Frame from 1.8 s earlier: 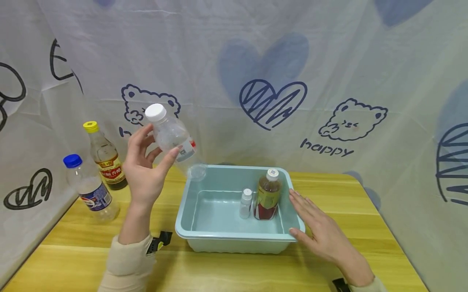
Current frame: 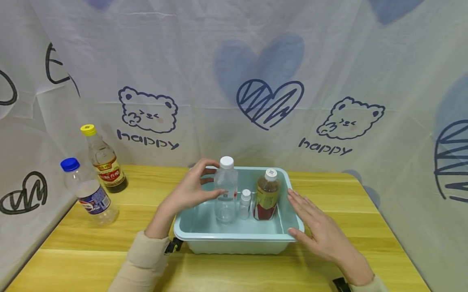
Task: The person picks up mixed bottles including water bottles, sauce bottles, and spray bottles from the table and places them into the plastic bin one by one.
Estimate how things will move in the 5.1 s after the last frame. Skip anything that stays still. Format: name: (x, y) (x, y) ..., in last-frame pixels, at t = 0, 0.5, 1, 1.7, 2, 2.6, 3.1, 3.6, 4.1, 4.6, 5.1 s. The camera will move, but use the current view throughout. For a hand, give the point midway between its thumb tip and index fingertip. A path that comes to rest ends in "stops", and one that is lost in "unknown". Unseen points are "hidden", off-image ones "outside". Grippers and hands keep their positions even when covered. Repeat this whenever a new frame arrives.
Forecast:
left hand: (221, 178) (222, 179) (222, 176) (218, 174) (202, 169) (148, 159) (82, 159) (67, 169) (83, 172) (88, 172) (87, 167)

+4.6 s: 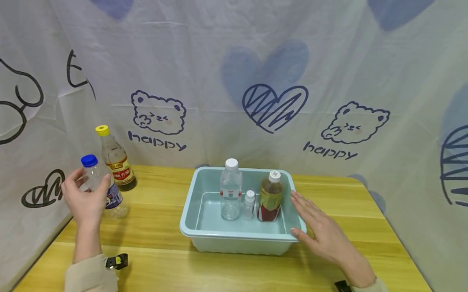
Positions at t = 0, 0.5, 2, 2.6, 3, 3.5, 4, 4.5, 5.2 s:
plastic bottle with blue cap and blue label: (106, 187) (106, 182) (125, 169) (150, 174) (174, 178) (208, 184) (239, 189) (261, 198) (274, 208)
left hand: (101, 170) (101, 165) (114, 157) (133, 163) (158, 165) (195, 170) (231, 176) (259, 185) (272, 195)

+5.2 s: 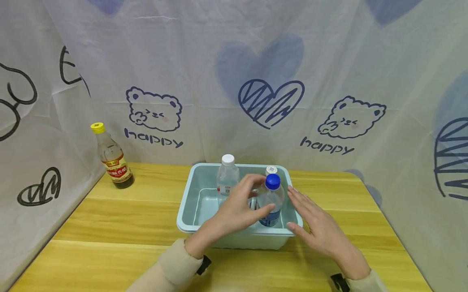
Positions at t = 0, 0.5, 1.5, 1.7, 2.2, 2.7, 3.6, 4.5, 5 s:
left hand: (268, 190) (270, 193) (270, 188) (268, 186) (242, 175) (206, 163) (148, 146) (114, 142) (112, 143)

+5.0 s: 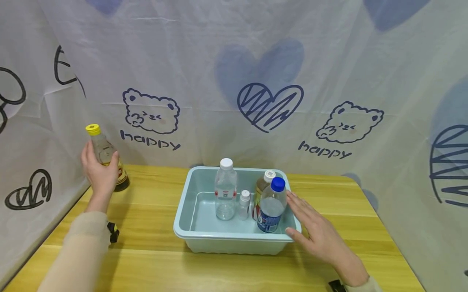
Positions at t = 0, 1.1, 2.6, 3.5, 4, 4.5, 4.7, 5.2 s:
sauce bottle with yellow cap: (107, 158) (109, 159) (121, 159) (137, 153) (150, 158) (186, 169) (201, 175) (229, 191)
left hand: (107, 145) (109, 148) (119, 150) (132, 146) (148, 152) (180, 162) (196, 167) (227, 181)

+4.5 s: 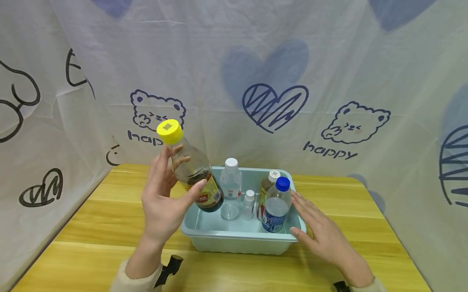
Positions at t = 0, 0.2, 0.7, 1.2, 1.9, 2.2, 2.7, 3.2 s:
sauce bottle with yellow cap: (193, 169) (207, 175) (233, 191) (241, 199) (247, 206) (246, 208) stops
left hand: (187, 162) (202, 166) (232, 180) (242, 191) (246, 201) (246, 203) stops

